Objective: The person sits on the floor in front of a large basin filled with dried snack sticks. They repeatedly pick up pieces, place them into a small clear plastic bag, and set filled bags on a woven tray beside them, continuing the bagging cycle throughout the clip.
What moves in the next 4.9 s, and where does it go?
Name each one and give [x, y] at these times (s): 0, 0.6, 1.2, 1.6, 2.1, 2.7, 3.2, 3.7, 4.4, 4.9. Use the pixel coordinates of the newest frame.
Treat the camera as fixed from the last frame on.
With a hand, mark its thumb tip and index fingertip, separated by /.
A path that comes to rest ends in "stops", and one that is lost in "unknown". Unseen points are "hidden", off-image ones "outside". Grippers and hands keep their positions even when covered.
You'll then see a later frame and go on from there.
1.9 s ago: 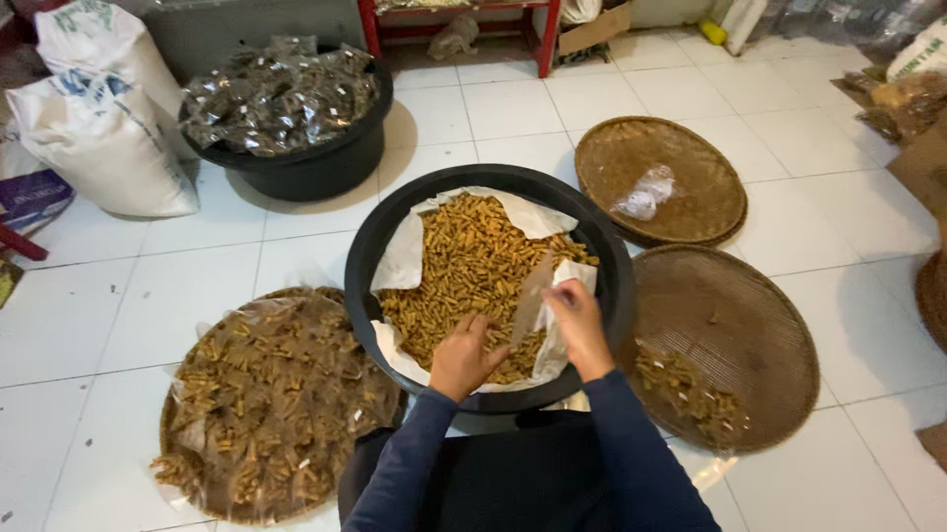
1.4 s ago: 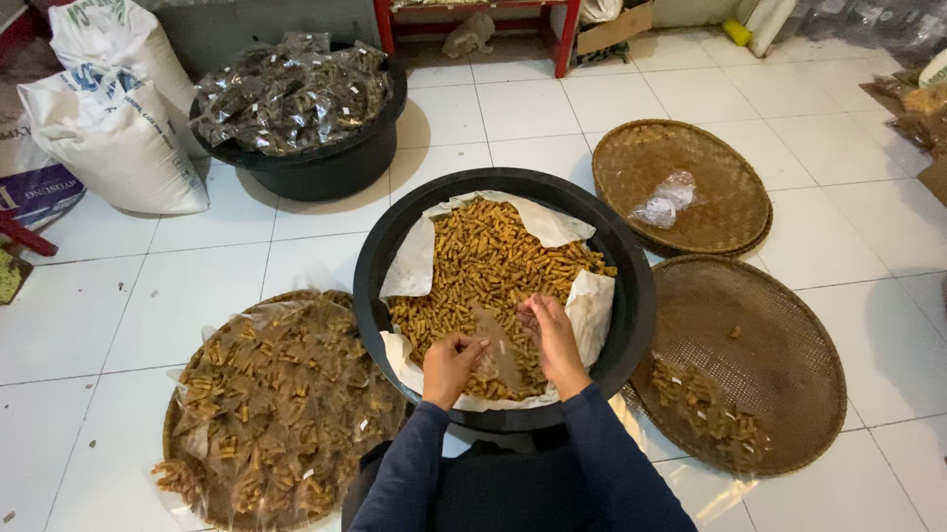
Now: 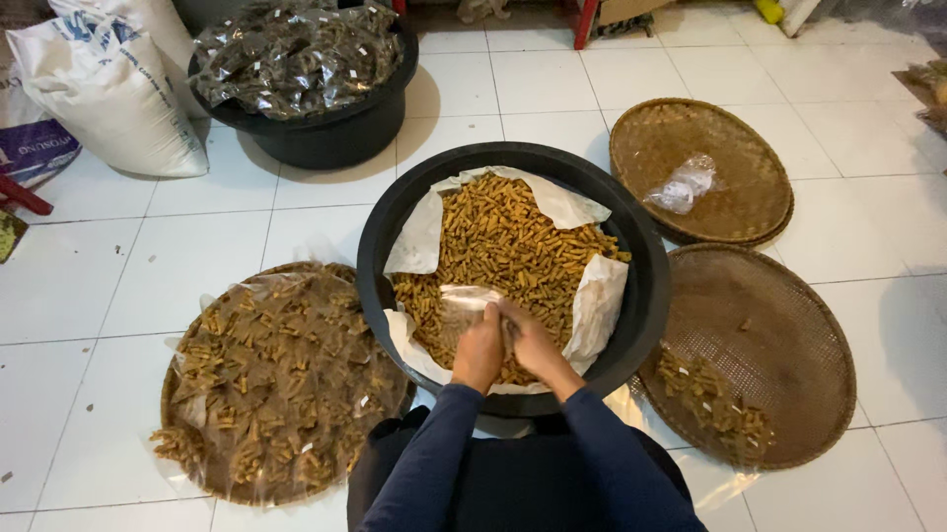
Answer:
small clear plastic bag: [471, 307] [501, 321] [527, 322] [513, 319] [490, 295] [472, 317] [461, 315] [463, 313] [483, 311] [489, 311]
left hand: [503, 318]/[495, 306] [486, 321]/[490, 313] [506, 339]/[509, 328] [511, 340]/[515, 328] [493, 316]/[501, 299] [465, 324]/[466, 310] [448, 314]/[450, 293] [454, 310]/[454, 291] [472, 301]/[478, 288] [483, 292]/[482, 295]
right hand: [501, 318]/[489, 303] [528, 353]/[523, 349] [525, 369]/[519, 357] [532, 355]/[528, 340] [501, 310]/[491, 285] [546, 299]/[535, 300] [443, 376]/[469, 353] [451, 380]/[472, 346] [511, 259]/[518, 256] [496, 277]/[506, 267]

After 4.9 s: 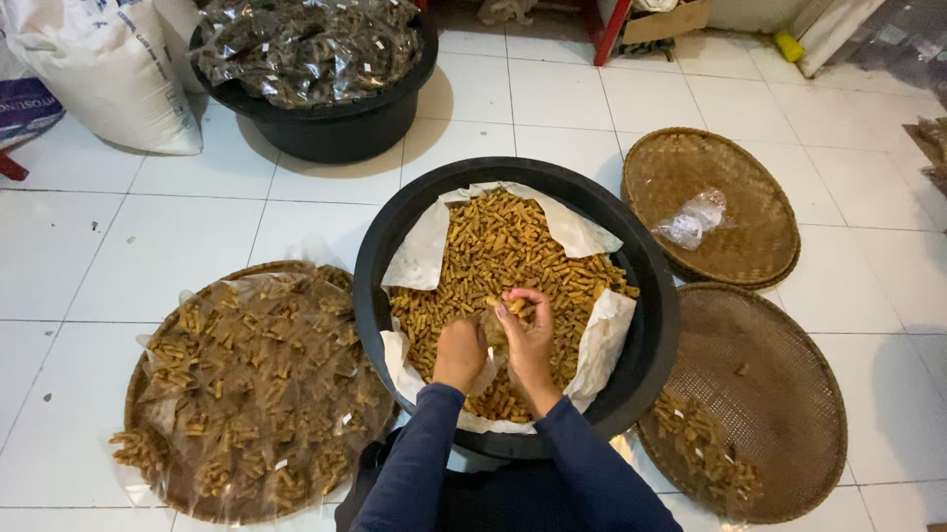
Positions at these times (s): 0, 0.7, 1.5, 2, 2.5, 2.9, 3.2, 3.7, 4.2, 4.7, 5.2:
small clear plastic bag: [488, 340] [491, 340] [476, 351] [463, 344] [463, 345] [458, 346] [462, 345] [469, 343] [482, 340] [487, 341] [492, 341]
handful of yellow snack sticks: hidden hidden hidden hidden hidden hidden hidden hidden [539, 312] [507, 314] [483, 304]
left hand: [484, 319]/[483, 322] [473, 331]/[475, 317] [459, 359]/[467, 330] [439, 353]/[446, 322] [441, 352]/[447, 320] [437, 357]/[442, 321] [442, 358]/[443, 322] [450, 354]/[451, 320] [475, 339]/[471, 308] [488, 337]/[484, 323] [479, 337]/[480, 313]
right hand: [502, 308]/[513, 298] [536, 279]/[531, 268] [498, 335]/[502, 316] [480, 338]/[488, 305] [488, 338]/[505, 298] [482, 347]/[503, 307] [496, 368]/[504, 323] [495, 370]/[496, 334] [532, 314]/[530, 296] [499, 326]/[497, 311] [507, 318]/[493, 312]

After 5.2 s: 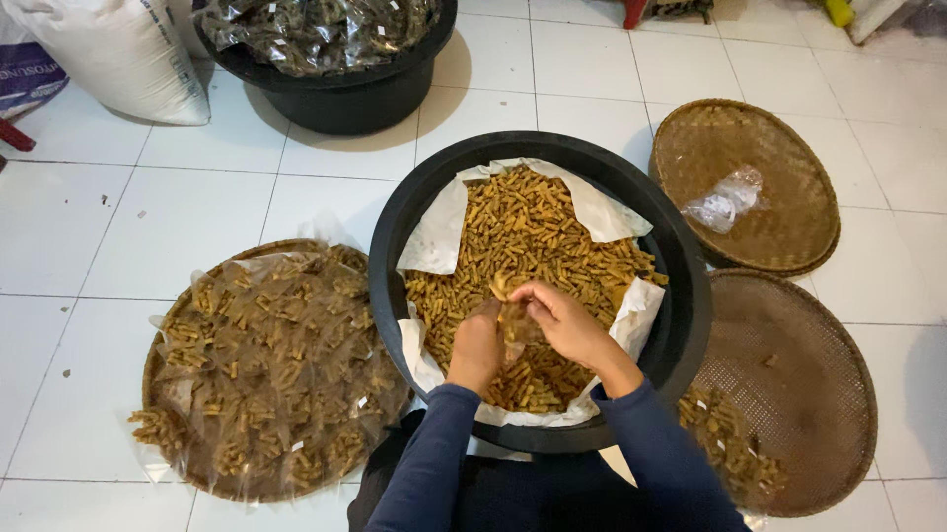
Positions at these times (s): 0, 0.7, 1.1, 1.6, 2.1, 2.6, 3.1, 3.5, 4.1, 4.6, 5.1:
small clear plastic bag: [511, 328] [488, 304] [466, 303] [472, 308] [519, 328] [823, 374] [714, 419] hidden hidden hidden hidden
left hand: [497, 324]/[498, 298] [468, 304]/[463, 277] [450, 308]/[439, 278] [460, 313]/[455, 282] [514, 327]/[511, 296] [474, 313]/[471, 288] [471, 321]/[463, 294] [462, 312]/[455, 286] [447, 308]/[438, 283] [475, 309]/[469, 287] [522, 335]/[515, 324]
right hand: [528, 307]/[513, 299] [540, 314]/[541, 311] [518, 337]/[518, 309] [526, 345]/[515, 327] [531, 347]/[528, 338] [838, 396]/[825, 389] [689, 393]/[690, 398] [629, 428]/[651, 425] [595, 473]/[640, 471] [644, 459]/[651, 468] [730, 442]/[718, 438]

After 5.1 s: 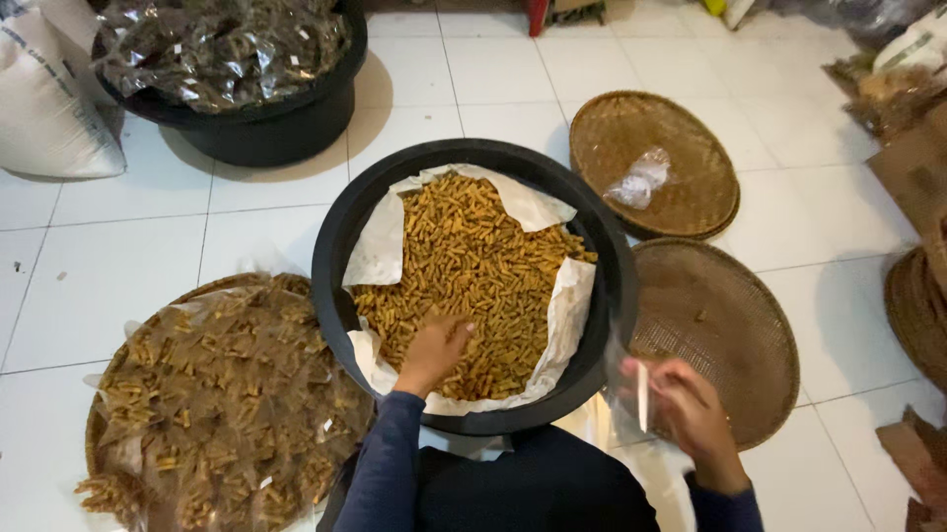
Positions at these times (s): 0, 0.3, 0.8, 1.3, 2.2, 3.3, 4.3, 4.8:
small clear plastic bag: [633, 387] [512, 306] [472, 291] [485, 324] [464, 378] [442, 364] [465, 318] [443, 325]
left hand: [469, 325]/[462, 317] [425, 287]/[444, 293] [454, 309]/[429, 280] [468, 336]/[471, 329] [456, 343]/[442, 335] [433, 344]/[435, 344] [463, 347]/[468, 344] [420, 328]/[425, 321]
right hand: [663, 385]/[652, 384] [582, 287]/[578, 289] [521, 284]/[522, 285] [495, 296]/[493, 304] [459, 339]/[454, 326] [434, 396]/[428, 391] [461, 361]/[459, 344] [496, 288]/[484, 292]

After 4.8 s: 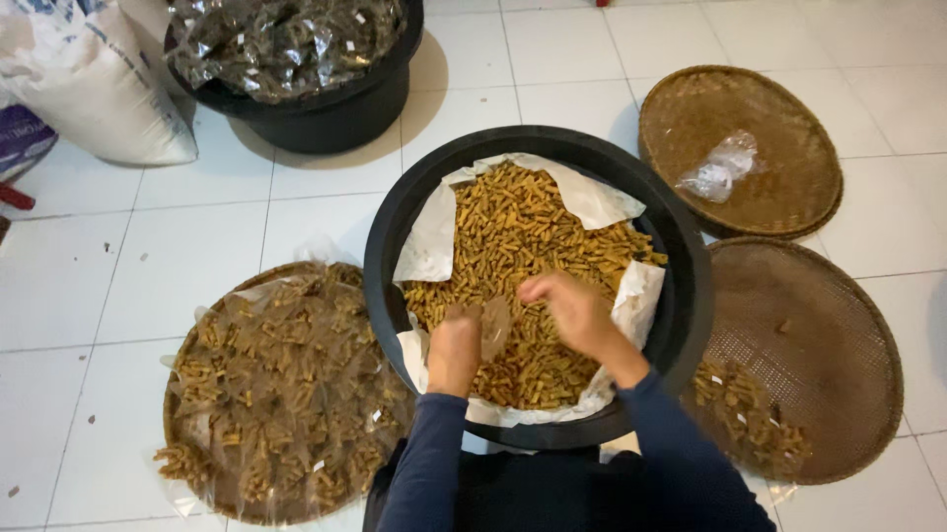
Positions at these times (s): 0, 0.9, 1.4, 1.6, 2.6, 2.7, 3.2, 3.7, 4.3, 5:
small clear plastic bag: [491, 327] [444, 315] [455, 312] [467, 316] [443, 321] [441, 322] [442, 323] [444, 322] [436, 320] [444, 319]
handful of yellow snack sticks: hidden hidden [511, 336] [527, 314] hidden hidden hidden hidden hidden hidden
left hand: [467, 328]/[473, 321] [425, 317]/[427, 304] [438, 317]/[440, 308] [450, 322]/[453, 316] [427, 321]/[428, 315] [425, 319]/[425, 311] stops
right hand: [551, 295]/[537, 299] [476, 366]/[474, 323] [493, 329]/[491, 315] [519, 307]/[515, 294] [558, 340]/[553, 339] [570, 356]/[562, 345] [599, 303]/[600, 299] [490, 386]/[480, 378] [480, 319]/[469, 306] [540, 332]/[543, 331]

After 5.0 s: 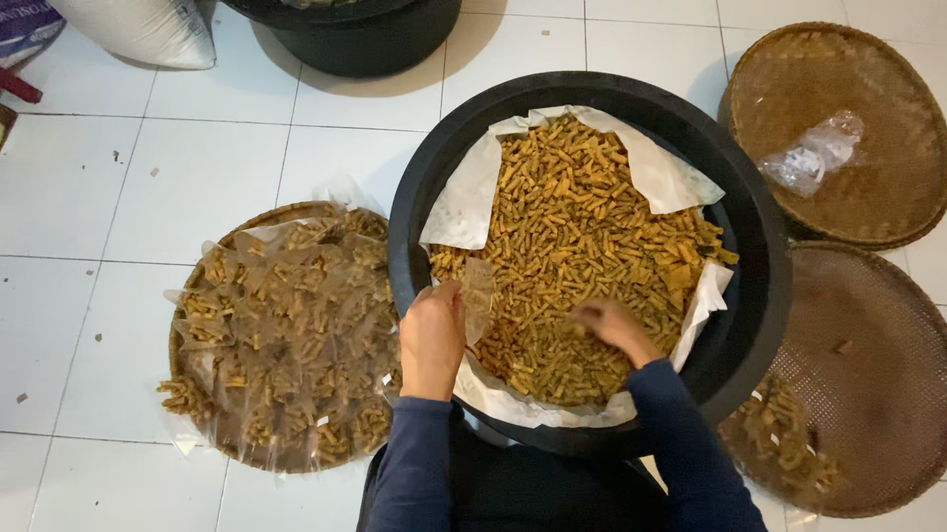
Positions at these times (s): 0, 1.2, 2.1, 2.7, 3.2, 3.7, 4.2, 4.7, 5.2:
small clear plastic bag: [475, 299] [462, 296] [500, 303] [529, 307] [535, 304] [503, 308] [495, 305] [505, 295] [539, 294]
handful of yellow snack sticks: hidden hidden [575, 315] [569, 288] [557, 285] hidden hidden hidden hidden
left hand: [455, 294]/[456, 282] [441, 294]/[440, 281] [483, 308]/[487, 293] [517, 315]/[519, 307] [514, 302]/[514, 306] [484, 285]/[480, 279] [472, 296]/[467, 275] [490, 289]/[487, 254] [531, 274]/[533, 258]
right hand: [571, 314]/[574, 313] [495, 350]/[489, 312] [573, 281]/[564, 279] [603, 267]/[582, 260] [589, 289]/[559, 294] [582, 234]/[572, 253] [487, 347]/[498, 299] [506, 329]/[517, 309] [595, 214]/[592, 207]

